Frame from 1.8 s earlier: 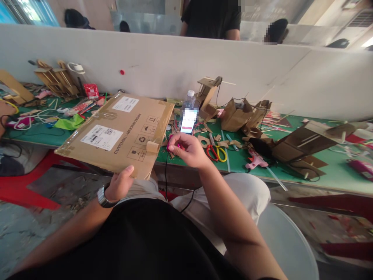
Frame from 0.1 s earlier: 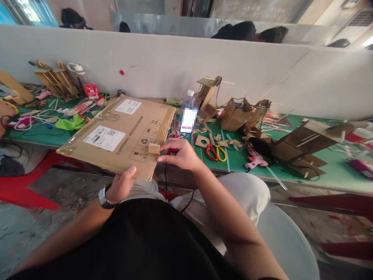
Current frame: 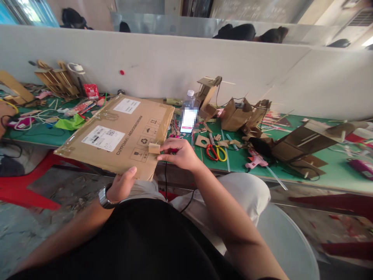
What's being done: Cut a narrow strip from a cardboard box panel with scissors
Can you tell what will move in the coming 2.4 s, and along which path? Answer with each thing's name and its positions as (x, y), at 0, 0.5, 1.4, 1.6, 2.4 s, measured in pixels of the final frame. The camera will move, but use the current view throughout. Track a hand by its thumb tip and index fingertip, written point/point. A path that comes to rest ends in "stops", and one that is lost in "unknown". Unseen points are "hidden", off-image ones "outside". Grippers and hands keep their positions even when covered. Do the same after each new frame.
cardboard box panel with white labels: (121, 134) (117, 131) (119, 124) (120, 124) (117, 130)
strip of brown packing tape: (154, 148) (159, 140) (168, 134) (168, 134) (164, 139)
right hand: (156, 159)/(158, 154) (159, 145)/(165, 149) (167, 139)/(171, 143) (167, 139)/(172, 143) (158, 149)/(161, 147)

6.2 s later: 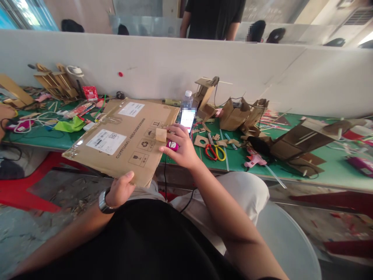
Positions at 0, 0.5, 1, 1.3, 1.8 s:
cardboard box panel with white labels: hidden hidden (140, 141) (142, 127) (145, 131)
strip of brown packing tape: (161, 135) (167, 130) (194, 119) (207, 116) (223, 127)
right hand: (158, 150)/(158, 137) (170, 134)/(167, 139) (197, 120)/(199, 134) (215, 114)/(209, 128) (252, 109)/(237, 114)

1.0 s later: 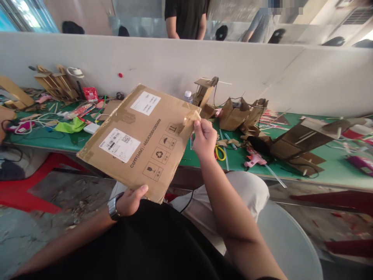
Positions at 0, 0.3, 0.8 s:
cardboard box panel with white labels: (140, 142) (141, 128) (144, 131)
strip of brown packing tape: (193, 119) (206, 116) (222, 127)
left hand: (145, 182)/(150, 174) (149, 188)/(153, 181) (141, 192)/(151, 189)
right hand: (196, 120)/(198, 134) (214, 115)/(208, 128) (250, 109)/(236, 114)

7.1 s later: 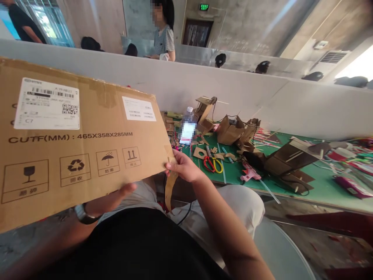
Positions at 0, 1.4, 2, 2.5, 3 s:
cardboard box panel with white labels: (82, 140) (110, 137) (96, 140) (81, 152) (81, 148)
strip of brown packing tape: (170, 187) (182, 198) (167, 173) (162, 165) (162, 165)
left hand: (137, 181)/(137, 157) (140, 183)/(145, 191) (137, 169)/(136, 186) unknown
right hand: (165, 166)/(164, 158) (168, 192)/(169, 191) (167, 162)/(172, 161) (157, 167)/(161, 166) (160, 161)/(161, 164)

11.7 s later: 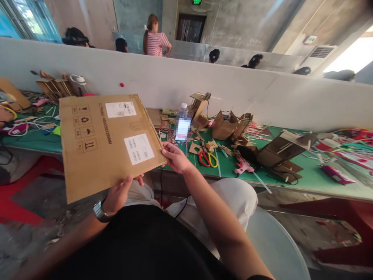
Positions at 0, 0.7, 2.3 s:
right hand: (162, 150)/(160, 145) (155, 169)/(153, 163) (161, 171)/(160, 173)

